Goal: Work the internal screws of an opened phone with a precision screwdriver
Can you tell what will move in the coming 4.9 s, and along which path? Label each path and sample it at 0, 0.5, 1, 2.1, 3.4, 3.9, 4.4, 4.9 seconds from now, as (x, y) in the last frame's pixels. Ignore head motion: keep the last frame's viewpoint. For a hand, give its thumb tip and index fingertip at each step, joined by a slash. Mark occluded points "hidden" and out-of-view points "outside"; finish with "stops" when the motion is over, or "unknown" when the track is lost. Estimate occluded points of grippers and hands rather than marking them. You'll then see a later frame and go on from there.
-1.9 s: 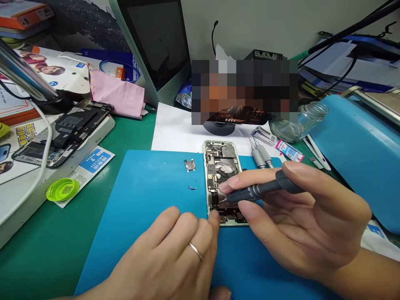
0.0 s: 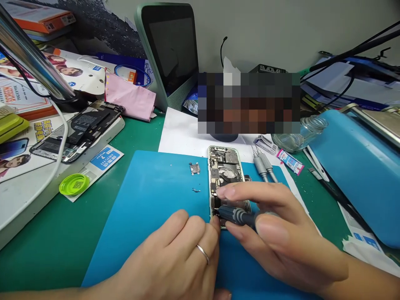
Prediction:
dark gray precision screwdriver: (244, 217) (242, 212) (244, 221) (243, 205) (238, 207) (241, 198) (252, 194) (250, 195)
left hand: (233, 274)/(209, 241) (234, 275)/(212, 234) (234, 271)/(213, 239) (232, 270)/(215, 234) (237, 275)/(211, 238) (233, 272)/(216, 228) (232, 269)/(219, 225) (233, 272)/(219, 225)
right hand: (233, 216)/(230, 195) (232, 214)/(246, 210) (230, 220)/(225, 204) (235, 212)/(227, 198) (231, 207)/(235, 186) (230, 209)/(254, 176) (235, 205)/(268, 162) (237, 208)/(269, 165)

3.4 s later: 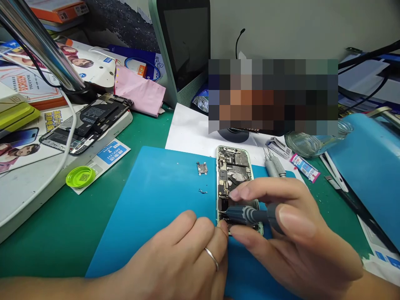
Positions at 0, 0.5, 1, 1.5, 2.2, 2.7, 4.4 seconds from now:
dark gray precision screwdriver: (252, 216) (256, 206) (269, 203) (267, 204) (266, 203) (267, 202) hidden
left hand: (243, 286)/(216, 244) (239, 283)/(222, 233) (239, 279)/(225, 230) (240, 283)/(225, 230) (239, 277)/(225, 226) (241, 277)/(224, 225) (236, 274)/(228, 228)
right hand: (240, 213)/(255, 194) (240, 215)/(280, 184) (246, 211)/(299, 170) (247, 215)/(300, 173) (245, 212)/(293, 176) (246, 208)/(300, 167) unknown

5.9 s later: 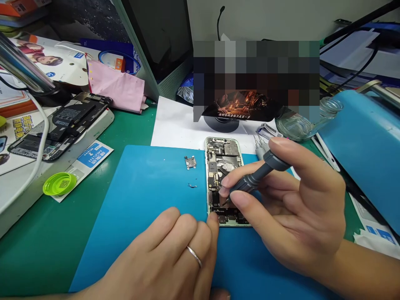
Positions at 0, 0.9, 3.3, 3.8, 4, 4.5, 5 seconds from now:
dark gray precision screwdriver: (252, 179) (260, 187) (301, 217) (293, 210) (294, 202) (291, 184) (287, 199)
left hand: (229, 271)/(219, 218) (231, 272)/(219, 219) (247, 292)/(240, 261) (214, 207)/(203, 221) (209, 218)/(198, 229) (205, 206)/(186, 217) (207, 212)/(193, 222)
right hand: (239, 191)/(275, 139) (239, 200)/(287, 148) unknown

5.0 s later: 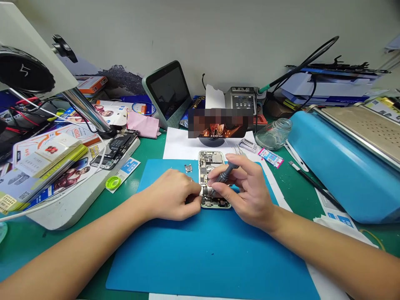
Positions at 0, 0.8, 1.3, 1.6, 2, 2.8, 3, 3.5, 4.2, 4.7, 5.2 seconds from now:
left hand: (197, 198)/(188, 202) (202, 197)/(207, 200) (200, 197)/(206, 199) (201, 197)/(205, 200) (200, 197)/(204, 200) (202, 197)/(204, 201) (202, 198)/(204, 201) (202, 199)/(202, 202) (200, 197)/(201, 201) (198, 196)/(199, 198) (201, 196)/(200, 194)

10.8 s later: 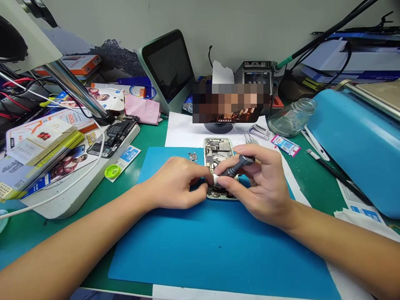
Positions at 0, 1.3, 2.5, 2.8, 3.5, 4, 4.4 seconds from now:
dark gray precision screwdriver: (234, 169) (235, 168) (243, 161) (243, 162) (244, 160) (243, 155) (242, 155)
left hand: (203, 186)/(207, 192) (202, 186)/(207, 191) (209, 184)/(213, 186) (209, 183)/(213, 186) (210, 182)/(215, 185) (210, 179)/(215, 182) (209, 179)/(215, 181)
right hand: (220, 180)/(234, 155) (221, 177)/(236, 152) (227, 169)/(251, 144) (226, 169)/(250, 144) (227, 168)/(251, 143) (239, 161)/(254, 130) (233, 161)/(253, 127)

